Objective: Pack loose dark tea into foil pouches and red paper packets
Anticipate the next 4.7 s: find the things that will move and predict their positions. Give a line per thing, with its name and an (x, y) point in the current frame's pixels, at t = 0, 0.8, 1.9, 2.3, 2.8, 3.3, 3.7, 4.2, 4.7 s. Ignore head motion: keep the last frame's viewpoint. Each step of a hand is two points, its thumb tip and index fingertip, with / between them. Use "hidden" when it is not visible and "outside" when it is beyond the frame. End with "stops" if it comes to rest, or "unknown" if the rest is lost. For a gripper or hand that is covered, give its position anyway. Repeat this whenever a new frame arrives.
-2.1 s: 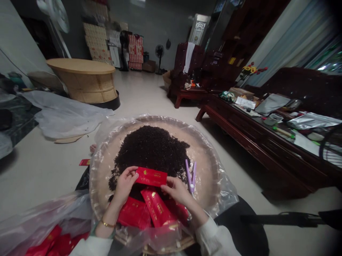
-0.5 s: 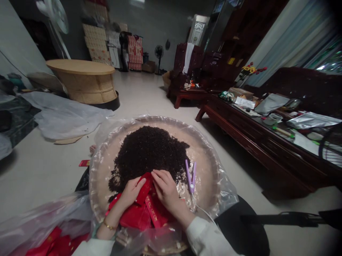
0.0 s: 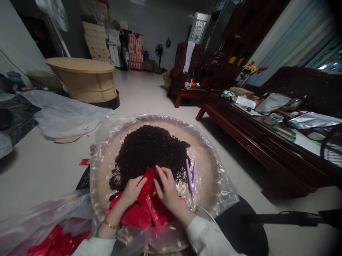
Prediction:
red tea packet with gold print: (148, 183) (149, 183) (151, 179) (150, 181) (155, 181) (149, 176) (144, 174) stops
left hand: (148, 178)/(149, 184) (148, 180)/(151, 183) (143, 176)/(142, 179) (140, 173)/(142, 177) (150, 185)/(155, 169) (146, 180)/(148, 168) (145, 176)/(143, 166) stops
right hand: (157, 179)/(155, 165) (154, 180)/(152, 178) (151, 182)/(148, 181) (155, 179)/(144, 181) (155, 175)/(146, 179) (168, 168)/(159, 167) (160, 180)/(174, 159) (165, 199)/(161, 174) (166, 172)/(161, 168)

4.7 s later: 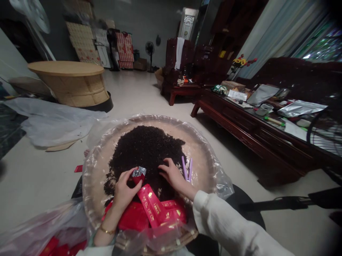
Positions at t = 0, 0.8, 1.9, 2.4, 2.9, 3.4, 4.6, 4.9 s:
left hand: (139, 179)/(137, 168) (139, 179)/(137, 168) (139, 179)/(137, 169) (139, 179)/(137, 169) (140, 179)/(137, 169) (139, 180)/(137, 169) (135, 176)/(128, 163) (134, 175)/(127, 163)
right hand: (162, 172)/(157, 168) (164, 176)/(164, 155) (161, 178)/(152, 173) (158, 178)/(152, 173) (166, 159)/(163, 159) (167, 149)/(154, 151) (165, 197)/(161, 168) (154, 192)/(149, 171)

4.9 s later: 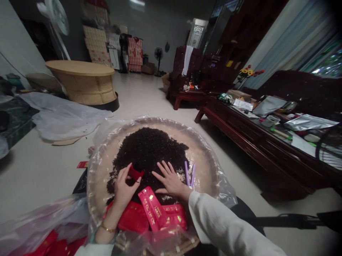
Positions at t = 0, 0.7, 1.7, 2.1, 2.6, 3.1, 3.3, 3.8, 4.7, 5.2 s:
red tea packet with gold print: (135, 174) (136, 175) (135, 175) (135, 172) (134, 175) (133, 178) (132, 177) (128, 175) stops
right hand: (155, 195)/(152, 173) (147, 188)/(148, 180) (153, 153)/(154, 156) (167, 130)/(165, 132) (147, 128)/(149, 128) (135, 154)/(134, 148) (140, 163)/(134, 154) (145, 149)/(142, 142) (129, 183)/(127, 169) (134, 177)/(138, 175)

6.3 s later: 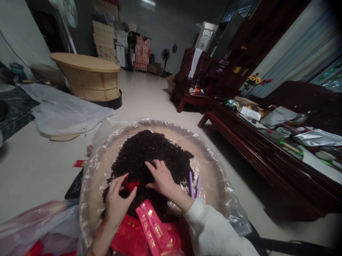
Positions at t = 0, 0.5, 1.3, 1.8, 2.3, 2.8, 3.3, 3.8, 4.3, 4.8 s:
red tea packet with gold print: (131, 185) (132, 185) (134, 185) (137, 186) (136, 186) (128, 185) (116, 184) (114, 184) (119, 185) (122, 185)
left hand: (133, 185)/(128, 174) (133, 185)/(127, 174) (136, 186)/(131, 173) (138, 189)/(135, 175) (138, 190)/(135, 175) (130, 184)/(125, 175) (121, 180)/(111, 172) (119, 180)/(108, 172) (125, 181)/(117, 174) (126, 182)/(119, 173)
right hand: (147, 187)/(146, 161) (136, 186)/(139, 185) (166, 156)/(161, 161) (169, 155)/(152, 156) (158, 163)/(135, 165) (139, 204)/(134, 186) (146, 216)/(139, 207) (121, 214)/(118, 204) (139, 187)/(138, 180) (136, 190)/(134, 180)

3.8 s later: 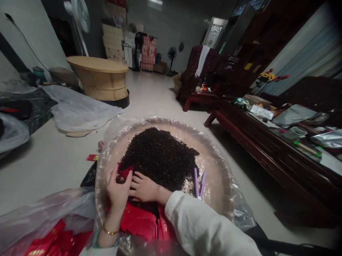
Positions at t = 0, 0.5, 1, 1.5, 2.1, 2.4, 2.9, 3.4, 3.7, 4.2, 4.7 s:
red tea packet with gold print: (125, 174) (129, 174) (132, 174) (132, 174) (141, 176) stops
left hand: (129, 170)/(119, 163) (134, 171)/(127, 165) (135, 172)/(129, 164) (136, 172)/(130, 164) (144, 177)/(138, 164) (143, 176)/(138, 165) (144, 177)/(139, 165) (145, 178)/(141, 165) (145, 179)/(141, 166) (143, 180)/(141, 166) (143, 181)/(142, 165)
right hand: (130, 200)/(128, 193) (147, 178)/(145, 172) (143, 181)/(142, 171) (143, 177)/(148, 172) (169, 174)/(171, 149) (163, 172)/(163, 151) (160, 170)/(157, 166) (166, 157)/(164, 156) (170, 154)/(162, 157) (165, 156)/(147, 157) (147, 176)/(148, 177)

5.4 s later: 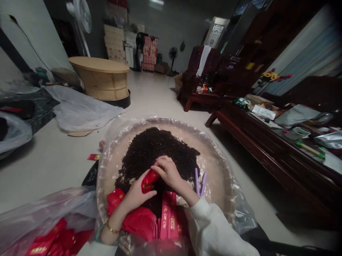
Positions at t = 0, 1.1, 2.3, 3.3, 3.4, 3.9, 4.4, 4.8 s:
red tea packet with gold print: (150, 181) (151, 181) (151, 182) (153, 189) (152, 192) (152, 193) (156, 187) (153, 190)
left hand: (154, 189)/(153, 171) (152, 192)/(154, 177) (152, 190)/(154, 178) (157, 193)/(158, 182) (157, 190)/(157, 184) (157, 199)/(156, 180) (156, 196)/(156, 181) (150, 189)/(152, 183)
right hand: (150, 167)/(153, 170) (155, 189)/(153, 184) (148, 184)/(156, 183) (156, 188)/(157, 189) (155, 185)/(159, 189) (156, 195)/(156, 190) (160, 179)/(162, 175) (167, 170)/(164, 164)

